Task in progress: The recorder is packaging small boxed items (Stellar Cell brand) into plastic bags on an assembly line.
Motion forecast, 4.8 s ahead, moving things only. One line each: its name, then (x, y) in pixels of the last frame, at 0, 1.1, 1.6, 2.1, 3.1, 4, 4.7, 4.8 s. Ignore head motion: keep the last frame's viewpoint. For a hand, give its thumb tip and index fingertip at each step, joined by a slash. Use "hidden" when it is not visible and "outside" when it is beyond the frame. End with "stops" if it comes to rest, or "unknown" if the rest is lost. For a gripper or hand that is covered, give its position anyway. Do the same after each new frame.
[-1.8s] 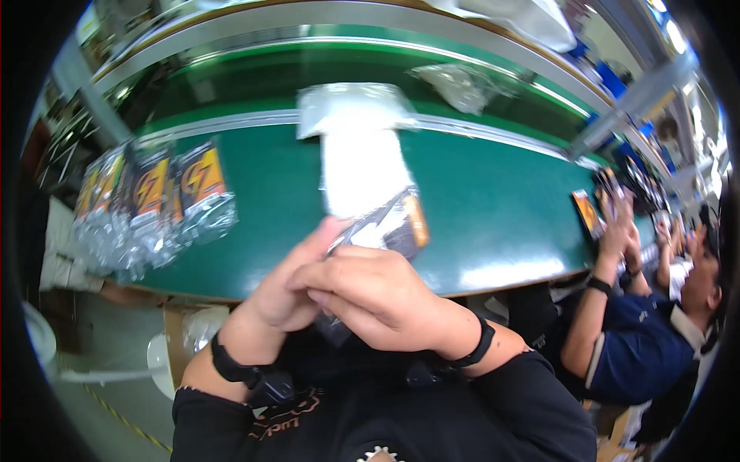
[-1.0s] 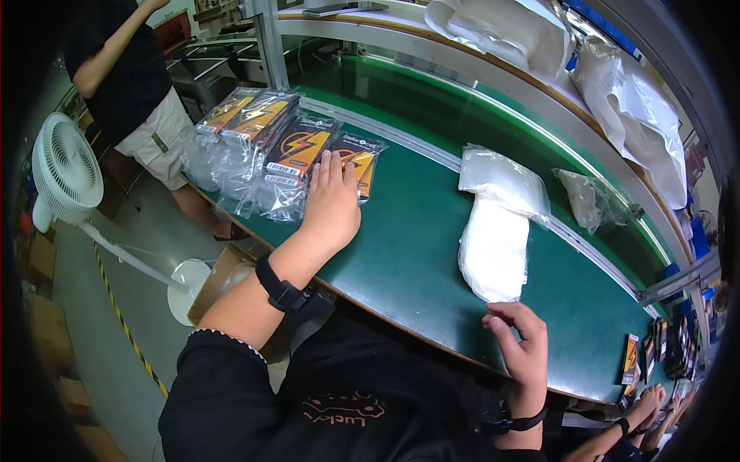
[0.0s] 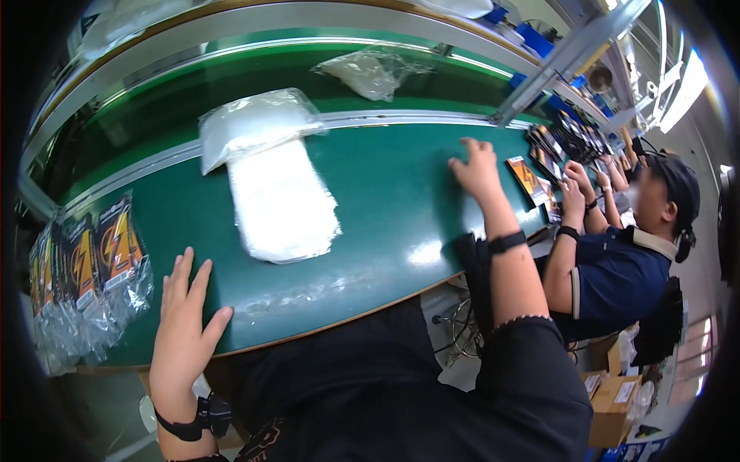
black and orange battery box: (526, 181) (411, 226) (397, 200) (373, 283) (311, 273) (258, 259) (260, 268) (258, 270)
clear plastic bag: hidden hidden (286, 204) (281, 201) (275, 192) (194, 201) (187, 211) (189, 214)
left hand: (221, 316)/(206, 267) (218, 327)/(208, 285) (273, 252)/(284, 235) (267, 226)/(270, 211) (239, 230)/(243, 220) (223, 214)/(231, 200) (214, 226)/(215, 205) (219, 226)/(225, 212)
right hand: (453, 163)/(464, 143) (443, 221)/(428, 183) (392, 196)/(425, 195) (376, 253)/(349, 218) (303, 248)/(291, 212) (304, 267)/(296, 236) (304, 262)/(281, 276) (299, 265)/(274, 286)

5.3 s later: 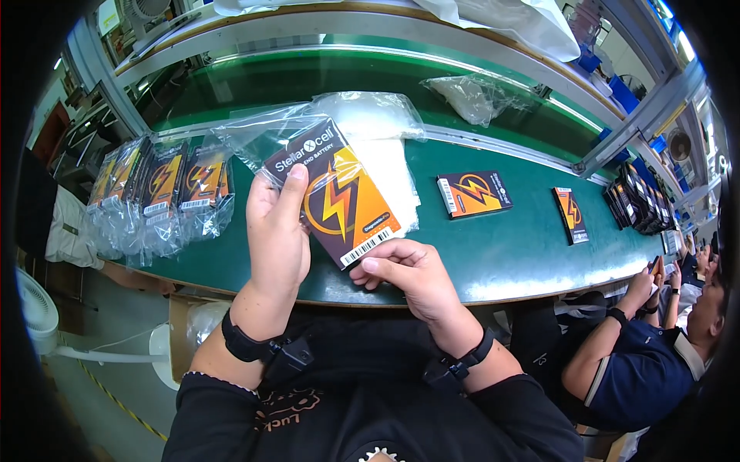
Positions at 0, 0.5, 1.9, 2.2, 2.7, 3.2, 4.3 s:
black and orange battery box: (333, 194) (350, 216) (206, 170) stops
black and orange battery box: (474, 194) (474, 194) (475, 191) (472, 213) (441, 223) (458, 219) (390, 266)
clear plastic bag: (281, 144) (321, 171) (203, 178) (204, 182) stops
left hand: (296, 166)/(303, 154) (337, 190)/(345, 178) (214, 185)/(195, 152) (243, 190)/(223, 159) (339, 223)/(352, 217) (345, 219)/(351, 212) (326, 231)/(336, 223)
right hand: (369, 258)/(359, 263) (373, 270)/(366, 265) (439, 216)/(444, 173) (452, 244)/(457, 220) (431, 267)/(436, 221) (463, 217)/(457, 199) (397, 246)/(385, 222)

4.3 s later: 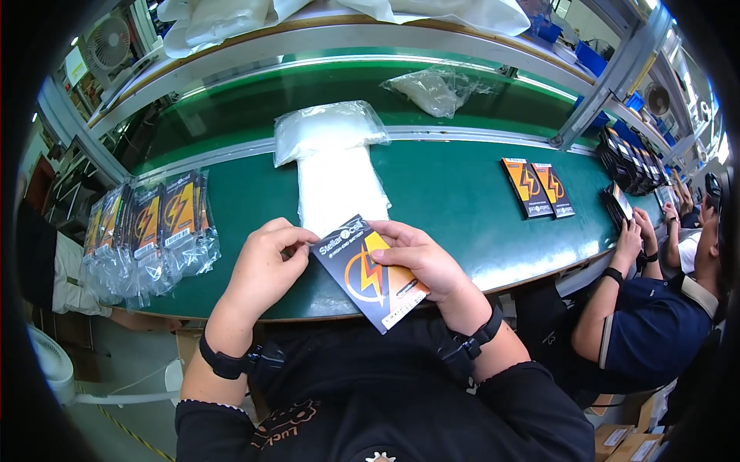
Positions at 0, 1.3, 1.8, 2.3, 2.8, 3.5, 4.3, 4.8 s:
black and orange battery box: (370, 274) (400, 266) (166, 206) (171, 210) stops
black and orange battery box: (526, 188) (526, 188) (526, 188) (524, 192) (511, 250) (519, 214) (519, 189) (519, 189)
black and orange battery box: (553, 189) (553, 189) (553, 189) (545, 188) (490, 207) (486, 193) stops
black and orange battery box: hidden hidden (572, 188) (560, 175) (476, 169) (446, 159) (412, 183) (403, 259)
clear plastic bag: (339, 202) (400, 260) (166, 215) (168, 220) (174, 220) stops
clear plastic bag: hidden hidden hidden hidden hidden hidden (357, 197) (338, 198)
left hand: (303, 249)/(313, 239) (339, 241)/(365, 249) (179, 220)/(166, 197) (219, 227)/(212, 189) (371, 239)/(375, 208) (470, 237)/(460, 201) (321, 243)/(335, 228) (321, 221)/(330, 207)
right hand: (373, 253)/(361, 231) (344, 303)/(326, 289) (477, 207)/(494, 176) (526, 182)/(548, 164) (496, 250)/(474, 197) (534, 249)/(503, 223) (404, 198)/(430, 165) (421, 226)/(393, 227)

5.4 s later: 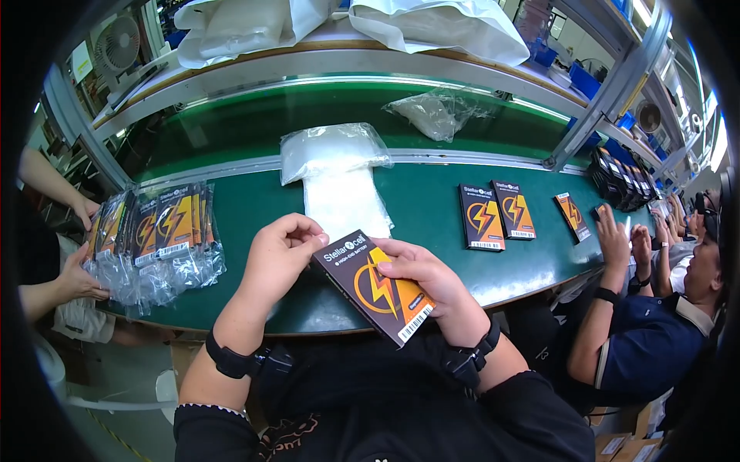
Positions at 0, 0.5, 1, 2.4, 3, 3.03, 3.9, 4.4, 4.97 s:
black and orange battery box: (481, 217) (481, 217) (481, 217) (481, 217) (474, 217) (468, 221) (379, 296) (375, 278) (359, 241)
black and orange battery box: (376, 288) (378, 285) (367, 268) (147, 216) (144, 225) stops
clear plastic bag: (345, 214) (345, 215) (347, 225) (146, 225) (145, 238) stops
left hand: (321, 244)/(320, 236) (319, 247)/(320, 241) (347, 250)/(356, 236) (158, 228)/(150, 211) (231, 226)/(221, 194) (251, 230)/(245, 198) (328, 243)/(331, 236) (317, 252)/(322, 241) (342, 226)/(354, 217)
right hand: (383, 265)/(359, 247) (382, 268)/(366, 254) (377, 276)/(375, 254) (378, 296)/(366, 287) (450, 241)/(468, 216) (445, 247)/(465, 222) (394, 271)/(371, 256) (383, 255)/(373, 238) (377, 271)/(382, 240)

